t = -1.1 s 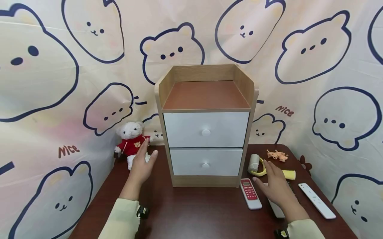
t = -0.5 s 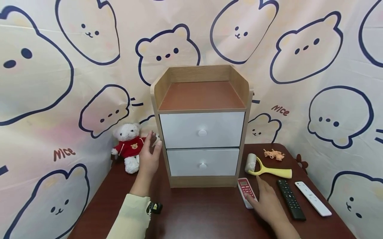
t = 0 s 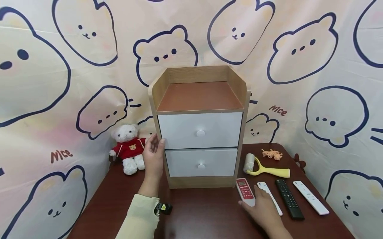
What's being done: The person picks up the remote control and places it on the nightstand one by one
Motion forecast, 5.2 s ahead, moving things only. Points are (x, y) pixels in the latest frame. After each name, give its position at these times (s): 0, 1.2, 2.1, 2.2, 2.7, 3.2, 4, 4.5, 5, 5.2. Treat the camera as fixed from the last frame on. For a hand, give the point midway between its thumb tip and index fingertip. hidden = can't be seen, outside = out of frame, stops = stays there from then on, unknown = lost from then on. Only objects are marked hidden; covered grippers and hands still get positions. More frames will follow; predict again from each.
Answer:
red and white remote control: (245, 192) (248, 191) (256, 164) (252, 158) (226, 128) (197, 99) (170, 96) (169, 98) stops
right hand: (244, 194) (246, 199) (254, 175) (249, 169) (225, 140) (195, 109) (167, 102) (163, 105) (174, 109) (190, 130)

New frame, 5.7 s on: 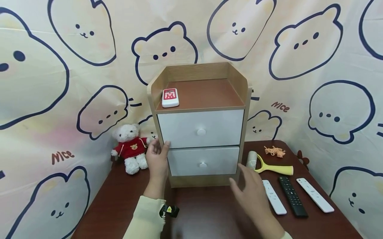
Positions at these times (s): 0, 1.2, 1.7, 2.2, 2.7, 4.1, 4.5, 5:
slim white remote control: (274, 197) (272, 195) (268, 192) (261, 167) (228, 120) (185, 93) stops
right hand: (231, 171) (272, 205) (267, 198) (261, 174) (230, 129) (183, 99) stops

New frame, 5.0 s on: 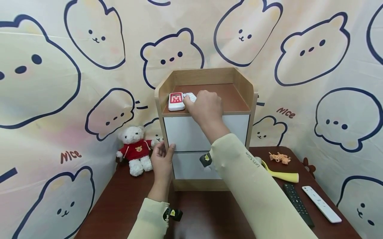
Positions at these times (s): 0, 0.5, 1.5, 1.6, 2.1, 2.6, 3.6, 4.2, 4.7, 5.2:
black remote control: (299, 204) (299, 204) (299, 204) (299, 204) (299, 204) (297, 202) (297, 203) (287, 190) (263, 169) (237, 130)
right hand: (188, 103) (201, 108) (235, 187) (240, 190) (268, 199) (297, 212) (299, 218) (286, 202) (263, 181) (239, 143)

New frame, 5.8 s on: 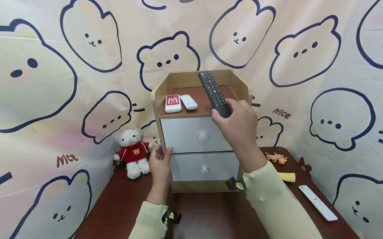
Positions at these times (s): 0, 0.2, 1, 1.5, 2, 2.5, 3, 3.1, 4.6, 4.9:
black remote control: (214, 94) (206, 91) (204, 95) (204, 99) stops
right hand: (215, 105) (208, 101) (204, 103) (204, 106) (204, 104) (212, 118) (222, 171) (225, 176) (316, 209) (321, 212)

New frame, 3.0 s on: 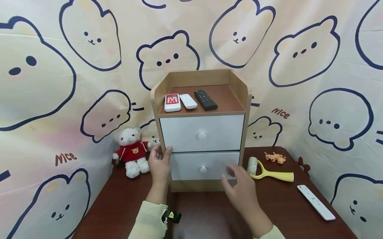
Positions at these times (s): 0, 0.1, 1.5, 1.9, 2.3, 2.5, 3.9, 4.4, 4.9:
long white remote control: (316, 202) (316, 202) (313, 201) (313, 200) hidden hidden (256, 126) (231, 90) (226, 91)
right hand: (221, 170) (224, 175) (314, 208) (319, 212) unknown

